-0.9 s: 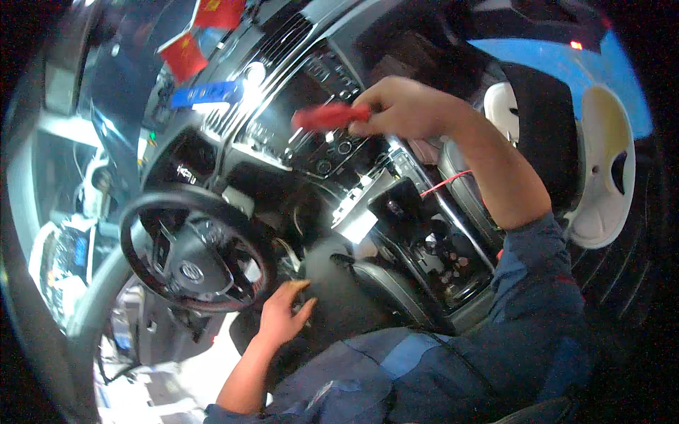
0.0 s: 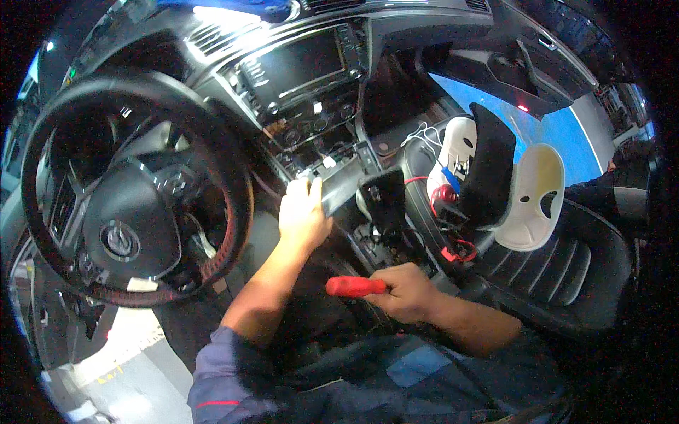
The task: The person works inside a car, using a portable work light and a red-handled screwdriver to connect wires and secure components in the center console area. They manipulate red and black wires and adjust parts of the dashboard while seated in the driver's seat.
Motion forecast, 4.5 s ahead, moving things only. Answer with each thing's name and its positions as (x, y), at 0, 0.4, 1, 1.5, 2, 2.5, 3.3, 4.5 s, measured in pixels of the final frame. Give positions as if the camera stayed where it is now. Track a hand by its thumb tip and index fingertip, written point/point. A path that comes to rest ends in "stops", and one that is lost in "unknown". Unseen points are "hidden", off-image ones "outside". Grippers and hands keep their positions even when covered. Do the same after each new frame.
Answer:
red-handled screwdriver: (363, 286) (366, 299) (389, 255) (372, 271) (356, 279) (345, 283) (340, 286) (336, 283)
flat silver work light: (337, 189) (332, 154) (329, 141) (325, 143) (335, 137) stops
left hand: (327, 215)/(319, 177) (301, 194)/(296, 166) (308, 161)/(298, 151) (297, 159)/(286, 166) (329, 167)/(322, 157) (324, 159)/(312, 155) (320, 158)/(313, 157) (328, 161)/(318, 162)
right hand: (361, 297)/(368, 292) (370, 309)/(370, 303) (376, 270)/(382, 275) (368, 286)/(370, 286) (360, 292)/(369, 291) (355, 297)/(358, 292) (350, 300)/(356, 294) (349, 301)/(354, 294)

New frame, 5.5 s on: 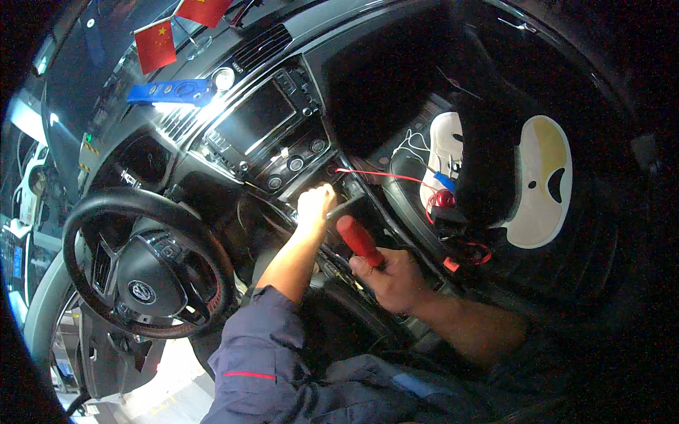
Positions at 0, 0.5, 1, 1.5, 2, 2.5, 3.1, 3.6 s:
red-handled screwdriver: (363, 245) (368, 245) (372, 219) (316, 223) (324, 199) (320, 199) (307, 195) (309, 195)
flat silver work light: (306, 176) (306, 176) (308, 179) (308, 183) (306, 191) (306, 189) (297, 185) (297, 186)
left hand: (327, 197)/(321, 193) (332, 232)/(329, 226) (296, 207)/(288, 197) (307, 206)/(289, 192) (304, 219)/(296, 202) (300, 218)/(293, 203) (285, 211)/(285, 206) (286, 211)/(288, 209)
right hand: (352, 261)/(363, 274) (354, 262)/(360, 272) (357, 242)/(357, 239) (308, 234)/(312, 231) (308, 214)/(321, 199) (305, 210)/(311, 218) (295, 210)/(304, 198) (299, 209)/(306, 199)

